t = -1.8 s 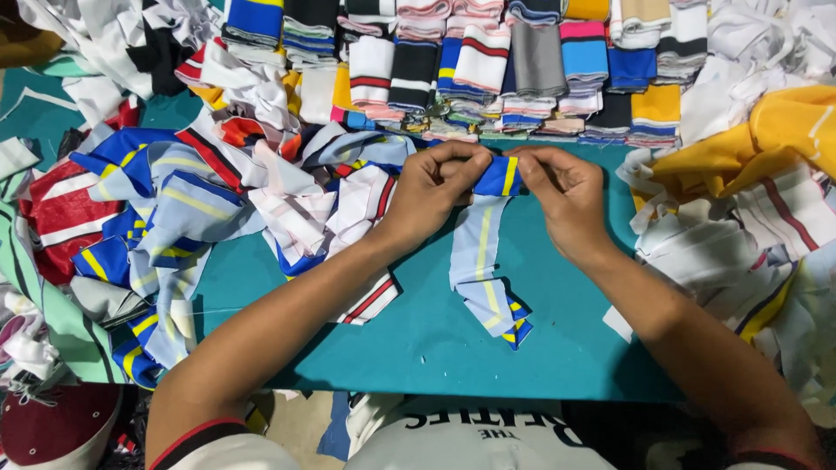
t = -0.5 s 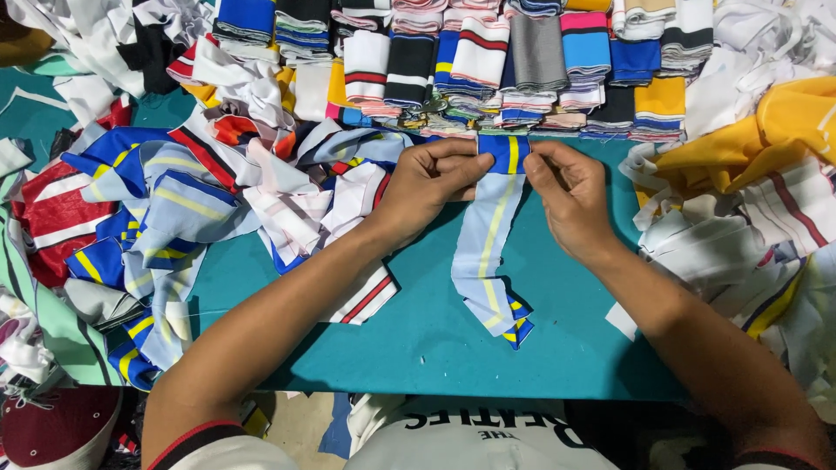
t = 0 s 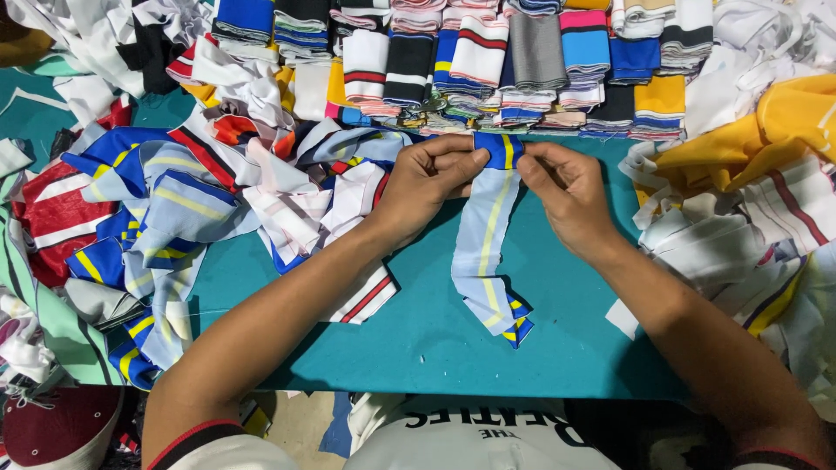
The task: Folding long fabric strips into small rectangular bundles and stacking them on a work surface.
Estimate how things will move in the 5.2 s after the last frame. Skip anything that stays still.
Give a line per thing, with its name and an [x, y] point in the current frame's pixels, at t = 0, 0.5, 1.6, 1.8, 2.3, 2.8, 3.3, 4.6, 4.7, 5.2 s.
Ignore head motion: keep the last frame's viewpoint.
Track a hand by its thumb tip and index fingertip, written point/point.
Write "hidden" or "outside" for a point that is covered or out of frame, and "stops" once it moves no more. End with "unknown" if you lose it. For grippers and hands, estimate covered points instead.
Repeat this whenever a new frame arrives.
left hand: [483, 158]/[488, 145] [487, 157]/[490, 144] [481, 166]/[489, 151] [478, 171]/[489, 162] [488, 170]/[495, 129] [484, 170]/[488, 139] [490, 168]/[496, 140] [492, 181]/[496, 169] [496, 183]/[500, 173] [489, 171]/[494, 153]
right hand: [519, 157]/[505, 155] [515, 160]/[511, 152] [522, 163]/[520, 150] [526, 168]/[524, 162] [537, 166]/[520, 166] [540, 162]/[521, 132] [518, 164]/[515, 152] stops

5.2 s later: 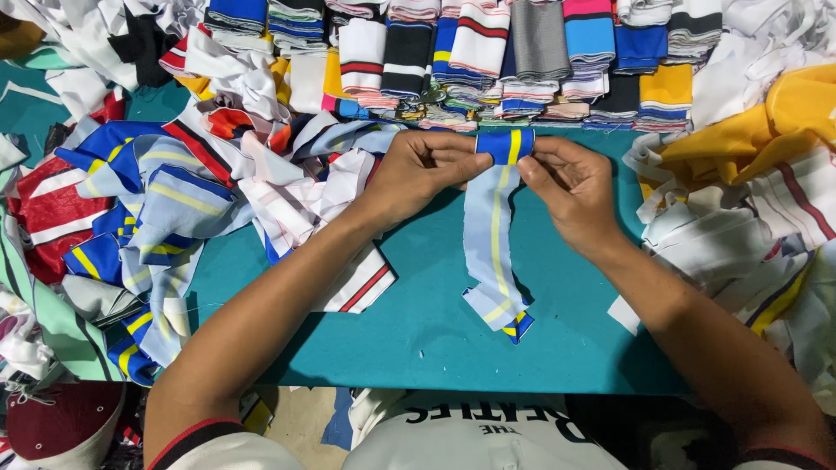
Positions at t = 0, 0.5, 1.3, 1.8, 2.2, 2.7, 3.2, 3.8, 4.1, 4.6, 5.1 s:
blue fabric strip with yellow stripe: [491, 215] [493, 214] [493, 226] [494, 221] [505, 217] [511, 217] [501, 215] [504, 230] [505, 228] [497, 215] [493, 213]
right hand: [519, 160]/[514, 144] [522, 157]/[516, 144] [539, 162]/[519, 164] [521, 170]/[509, 145] [516, 163]/[514, 152] [520, 161]/[515, 152] [518, 160]/[513, 148] [523, 164]/[517, 158] [531, 167]/[520, 167] [544, 141]/[529, 133] [544, 137]/[522, 133]

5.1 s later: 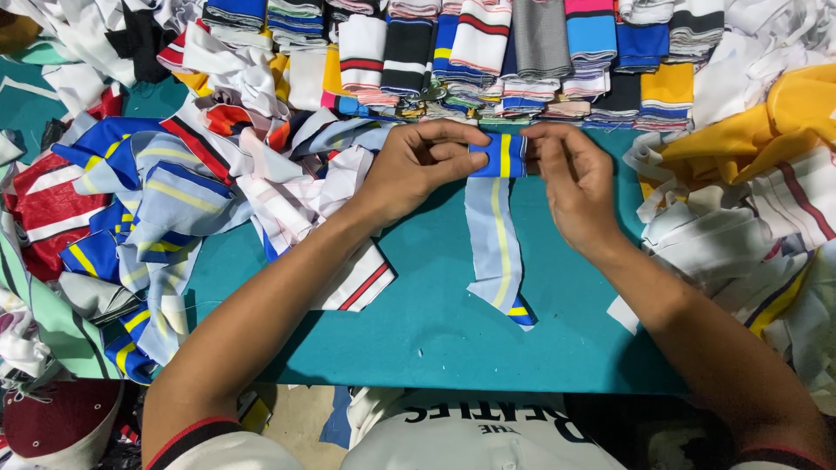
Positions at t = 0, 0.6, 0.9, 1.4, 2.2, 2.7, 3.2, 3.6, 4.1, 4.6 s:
left hand: [483, 163]/[483, 137] [490, 167]/[494, 139] [493, 171]/[491, 116] [498, 183]/[502, 156] [487, 168]/[493, 148] [475, 164]/[487, 150] [471, 158]/[494, 140] [488, 165]/[493, 146] [485, 155]/[491, 132] [489, 170]/[491, 150]
right hand: [546, 136]/[524, 131] [508, 169]/[505, 157] [515, 164]/[513, 151] [521, 161]/[518, 148] [512, 165]/[508, 152] [524, 162]/[519, 151] [541, 158]/[516, 162] [534, 163]/[533, 139] [511, 170]/[508, 155] [517, 164]/[516, 151]

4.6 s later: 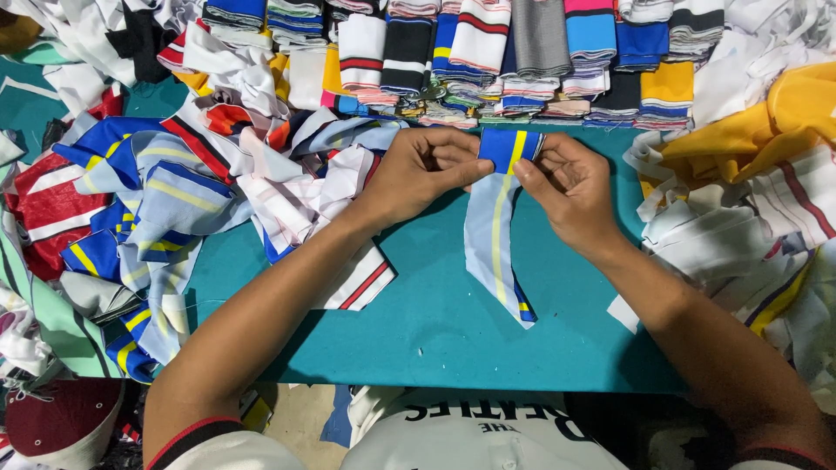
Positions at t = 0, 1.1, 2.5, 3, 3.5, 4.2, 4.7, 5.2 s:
blue fabric strip with yellow stripe: [491, 206] [492, 206] [501, 208] [497, 207] [498, 198] [501, 205] [512, 205] [509, 193]
left hand: [488, 169]/[490, 149] [479, 160]/[490, 140] [492, 175]/[495, 142] [489, 171]/[495, 153] [483, 161]/[494, 139] [472, 157]/[493, 151] [490, 165]/[499, 121] [484, 160]/[490, 139]
right hand: [516, 163]/[515, 150] [521, 159]/[520, 145] [517, 159]/[511, 148] [510, 164]/[509, 152] [515, 162]/[515, 143] [544, 154]/[529, 147] [520, 164]/[526, 146] [516, 160]/[510, 143]

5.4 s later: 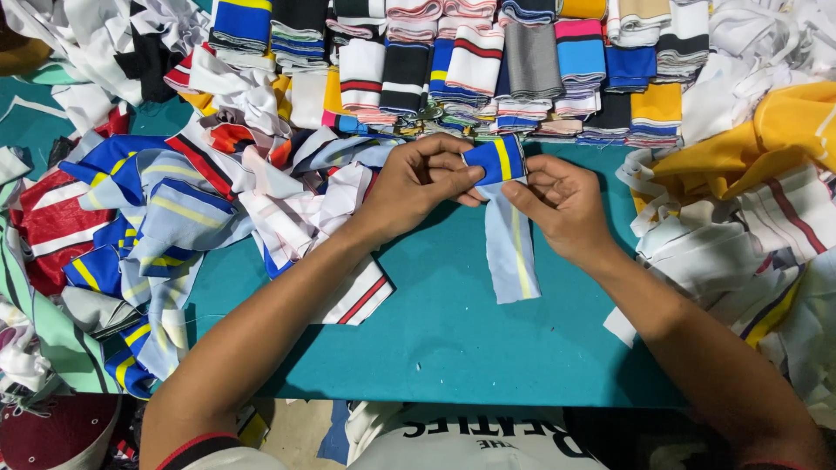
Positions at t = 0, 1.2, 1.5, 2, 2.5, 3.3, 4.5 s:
blue fabric strip with yellow stripe: [506, 209] [502, 209] [498, 209] [502, 219] [499, 209] [494, 197] [494, 195]
left hand: [477, 173]/[482, 155] [483, 187]/[490, 160] [473, 182]/[483, 163] [474, 173]/[491, 161] [481, 192]/[489, 167] [477, 183]/[491, 167] [476, 184]/[490, 163]
right hand: [497, 181]/[502, 168] [514, 170]/[507, 162] [517, 177]/[513, 164] [547, 170]/[521, 170] [519, 179]/[528, 138] [507, 183]/[505, 166] [517, 183]/[514, 169]

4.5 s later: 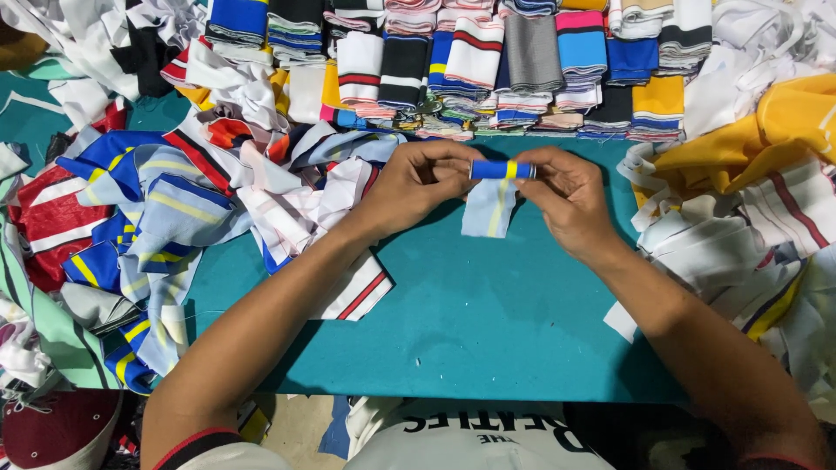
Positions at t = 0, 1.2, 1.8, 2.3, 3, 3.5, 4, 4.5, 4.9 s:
blue fabric strip with yellow stripe: [494, 191] [497, 173] [495, 183] [498, 170] [543, 142] [583, 40] stops
white fabric strip with red stripe: [345, 197] [345, 197] [345, 197] [345, 197] [345, 197] [345, 197] [345, 197] [345, 197] [436, 184]
left hand: [475, 179]/[489, 158] [482, 183]/[491, 156] [478, 163]/[491, 151] [481, 173]/[482, 138] [485, 183]/[483, 150] [483, 188]/[483, 152] [490, 197]/[492, 182] [399, 191]/[381, 165] [431, 197]/[437, 180]
right hand: [517, 178]/[513, 164] [511, 170]/[508, 155] [524, 169]/[511, 166] [502, 179]/[506, 162] [565, 131]/[568, 121] [589, 25]/[609, 13] [585, 57]/[585, 40] [496, 178]/[495, 175] [486, 192]/[487, 177]

